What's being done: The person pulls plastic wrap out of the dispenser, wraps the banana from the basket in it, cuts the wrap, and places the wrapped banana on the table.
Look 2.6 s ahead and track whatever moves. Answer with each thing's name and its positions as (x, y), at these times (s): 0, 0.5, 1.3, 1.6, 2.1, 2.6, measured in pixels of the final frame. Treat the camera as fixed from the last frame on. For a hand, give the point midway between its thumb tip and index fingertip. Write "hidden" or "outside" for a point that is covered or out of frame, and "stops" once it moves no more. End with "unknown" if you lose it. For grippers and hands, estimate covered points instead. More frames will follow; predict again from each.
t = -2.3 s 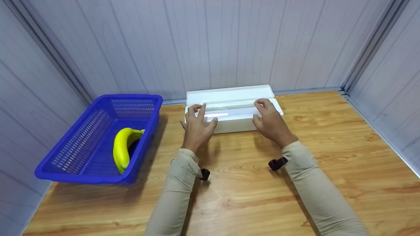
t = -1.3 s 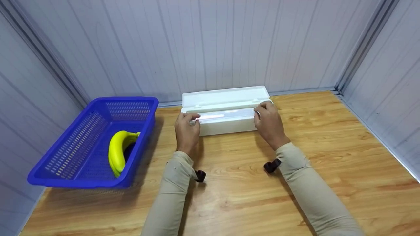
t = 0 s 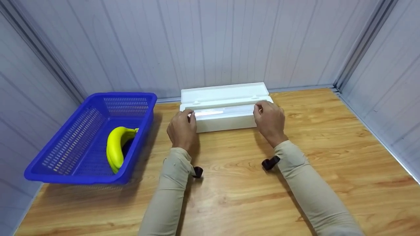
right hand: (254, 105) (255, 102) (257, 101) (258, 100) stops

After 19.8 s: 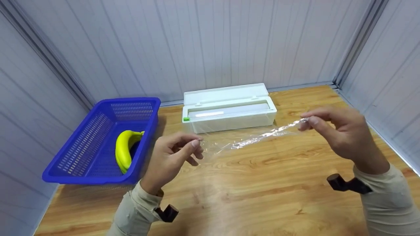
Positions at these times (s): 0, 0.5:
clear plastic wrap: (244, 132) (244, 145)
left hand: (199, 141) (207, 156)
right hand: (305, 117) (297, 139)

